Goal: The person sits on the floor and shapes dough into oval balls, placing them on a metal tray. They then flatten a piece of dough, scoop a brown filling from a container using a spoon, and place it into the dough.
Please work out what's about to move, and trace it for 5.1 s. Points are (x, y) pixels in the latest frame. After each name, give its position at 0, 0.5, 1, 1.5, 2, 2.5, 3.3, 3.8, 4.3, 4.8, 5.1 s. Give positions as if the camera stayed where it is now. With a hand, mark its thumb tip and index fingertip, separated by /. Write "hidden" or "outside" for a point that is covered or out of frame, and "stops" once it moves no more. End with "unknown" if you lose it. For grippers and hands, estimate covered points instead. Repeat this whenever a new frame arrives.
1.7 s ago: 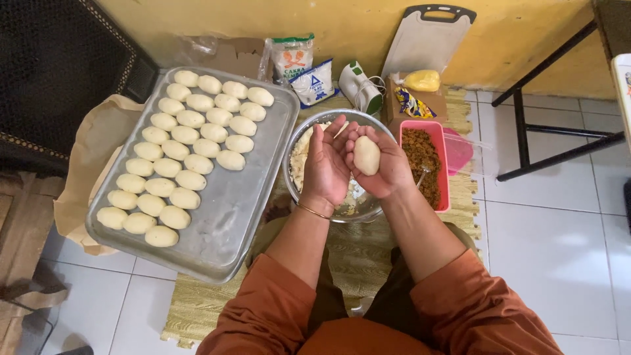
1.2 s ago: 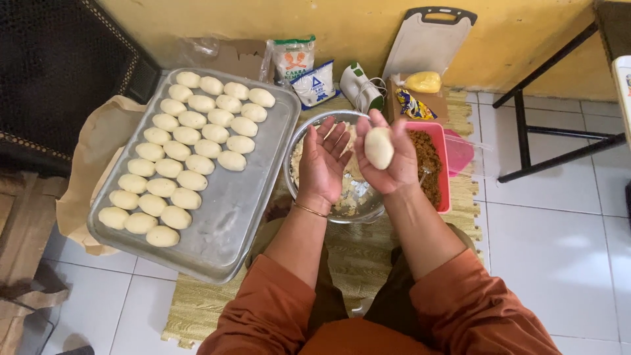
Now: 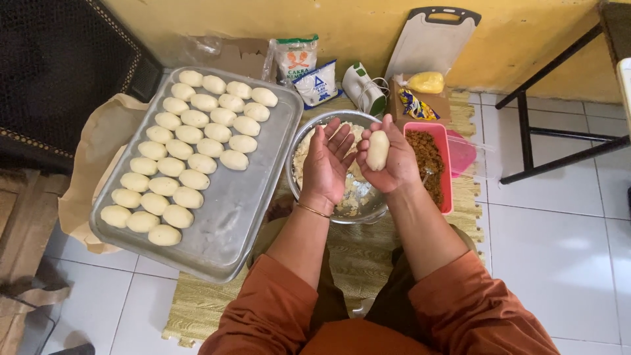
pale oval dough ball: (378, 151) (376, 152) (380, 147) (382, 151) (379, 148) (380, 146) (373, 145) (339, 148) (327, 141) (323, 136) (323, 137)
left hand: (316, 127)/(337, 118) (317, 126)/(337, 119) (315, 127)/(335, 119) (383, 154)/(357, 115) (392, 175)/(352, 105) (393, 164)/(352, 102) (366, 139)/(330, 100) (330, 125)/(341, 125) (308, 121)/(324, 109) (300, 125)/(328, 114) (301, 125)/(329, 114)
right hand: (390, 116)/(372, 127) (402, 114)/(372, 123) (408, 113)/(376, 118) (384, 123)/(375, 122) (386, 118)/(370, 121) (387, 119)/(372, 123) (389, 118)/(366, 118) (360, 143)/(364, 117) (359, 149)/(354, 144) (357, 209)/(357, 206) (356, 210)/(354, 206)

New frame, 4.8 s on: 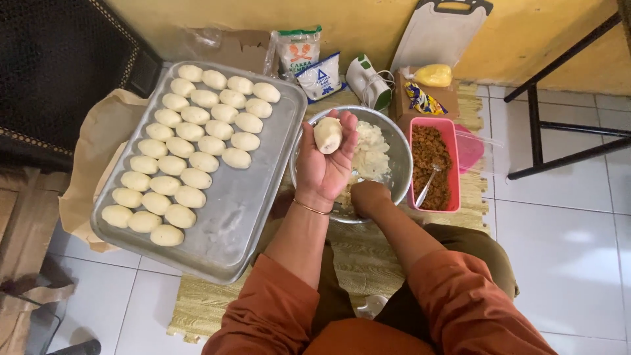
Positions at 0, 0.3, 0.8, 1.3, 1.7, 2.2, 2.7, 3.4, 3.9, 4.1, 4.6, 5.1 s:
pale oval dough ball: (328, 135) (329, 136) (326, 138) (330, 138) (336, 140) (338, 141) (341, 141) (349, 140) (344, 141) (343, 139) (354, 143) (369, 148)
left hand: (305, 124)/(334, 112) (305, 124)/(334, 112) (303, 126)/(330, 115) (306, 129)/(328, 119) (315, 129)/(335, 123) (319, 128)/(343, 125) (325, 128)/(346, 125) (333, 126)/(351, 122) (327, 127)/(347, 122) (328, 125)/(349, 118) (331, 119)/(360, 113) (329, 120)/(350, 108)
right hand: (361, 208)/(362, 204) (360, 209)/(359, 204) (348, 211)/(351, 208) (371, 149)/(365, 139) (351, 148)/(349, 139) (347, 155)/(341, 146) (353, 149)/(343, 145) (355, 149)/(356, 136) (354, 154)/(359, 137) (353, 148)/(354, 141) (395, 125)/(384, 106) (377, 125)/(367, 117)

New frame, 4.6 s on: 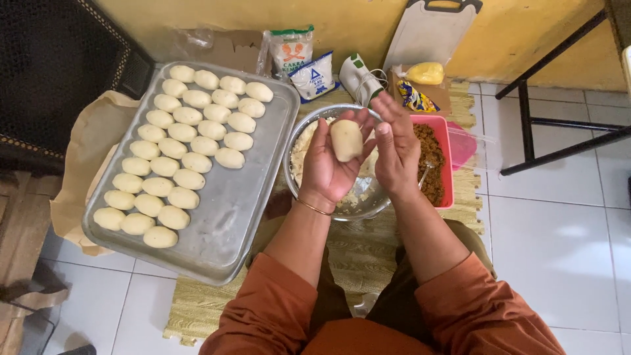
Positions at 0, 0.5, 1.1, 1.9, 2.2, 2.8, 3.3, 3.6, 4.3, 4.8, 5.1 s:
pale oval dough ball: (346, 140) (362, 145) (352, 148) (365, 137) (369, 137) (357, 143) (347, 148) (352, 144) (350, 145) (349, 147) (345, 152)
left hand: (322, 116)/(352, 110) (321, 117)/(342, 106) (317, 115)/(342, 108) (311, 120)/(338, 120) (310, 117)/(336, 117) (320, 117)/(352, 107) (312, 118)/(344, 100) (316, 117)/(352, 107) (310, 115)/(345, 105) (306, 115)/(357, 106) (297, 118)/(354, 102)
right hand: (385, 121)/(374, 103) (368, 122)/(358, 113) (360, 124)/(346, 133) (402, 104)/(356, 111) (387, 104)/(360, 116) (343, 145)/(332, 139) (361, 142)/(340, 120) (358, 122)/(340, 116) (341, 138)/(329, 133) (367, 134)/(353, 107) (391, 137)/(361, 106)

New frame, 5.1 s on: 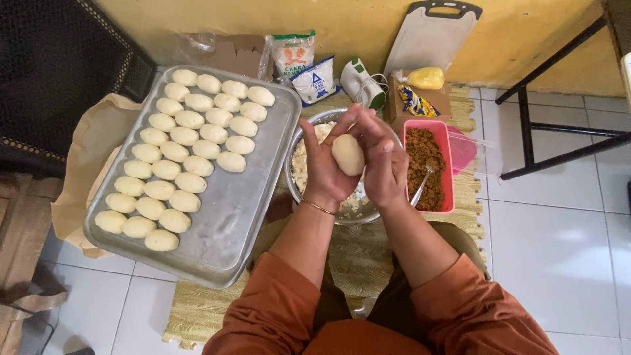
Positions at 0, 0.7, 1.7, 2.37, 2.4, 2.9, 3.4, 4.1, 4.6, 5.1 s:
pale oval dough ball: (348, 155) (357, 159) (346, 161) (351, 162) (352, 161) (350, 156) (362, 146) (354, 150) (348, 154) hidden
left hand: (300, 121)/(357, 106) (303, 123)/(352, 108) (301, 121)/(355, 106) (299, 123)/(356, 104) (298, 123)/(355, 104) (307, 123)/(351, 106) (314, 130)/(353, 119) (308, 122)/(349, 108) (300, 119)/(357, 113) (303, 122)/(352, 105)
right hand: (394, 141)/(364, 110) (367, 133)/(345, 141) (386, 151)/(339, 118) (370, 166)/(340, 150) (374, 165)/(343, 150) (361, 182)/(339, 141) (347, 136)/(345, 131) (335, 153)/(328, 143) (362, 149)/(345, 119) (337, 159)/(329, 140)

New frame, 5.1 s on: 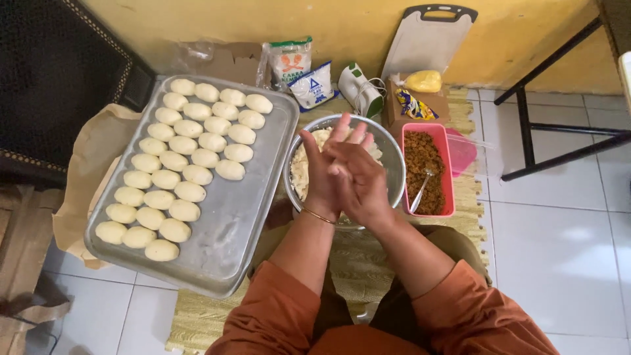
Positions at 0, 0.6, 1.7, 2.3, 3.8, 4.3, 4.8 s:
pale oval dough ball: hidden hidden (337, 166) (330, 153) (340, 168) (353, 151) (346, 148)
left hand: (298, 131)/(347, 113) (298, 129)/(348, 114) (293, 132)/(343, 114) (308, 128)/(331, 121) (296, 129)/(343, 117) (299, 126)/(331, 117) (310, 120)/(338, 110)
right hand: (332, 168)/(324, 149) (330, 179)/(319, 147) (381, 156)/(349, 126) (341, 167)/(353, 150) (403, 124)/(370, 111) (365, 121)/(344, 124) (336, 140)/(332, 137)

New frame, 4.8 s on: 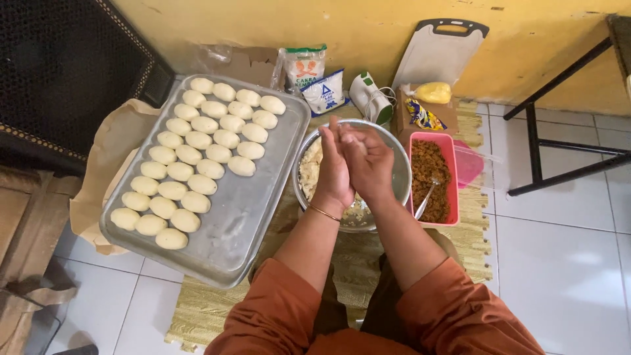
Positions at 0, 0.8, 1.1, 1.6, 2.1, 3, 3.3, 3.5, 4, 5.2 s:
pale oval dough ball: (355, 149) (374, 151) (383, 145) (379, 141) (369, 143) (378, 154) stops
left hand: (323, 120)/(350, 113) (307, 126)/(325, 120) (309, 125)/(327, 119) (312, 124)/(328, 119) (307, 124)/(322, 118) (309, 125)/(323, 119) (310, 125)/(325, 118) (311, 125)/(325, 118) stops
right hand: (346, 140)/(342, 137) (396, 119)/(375, 130) (413, 119)/(376, 115) (400, 118)/(379, 111) (384, 121)/(367, 117) (397, 122)/(377, 131) (397, 120)/(376, 122) (394, 123)/(380, 130) (402, 122)/(379, 129) (408, 120)/(382, 128)

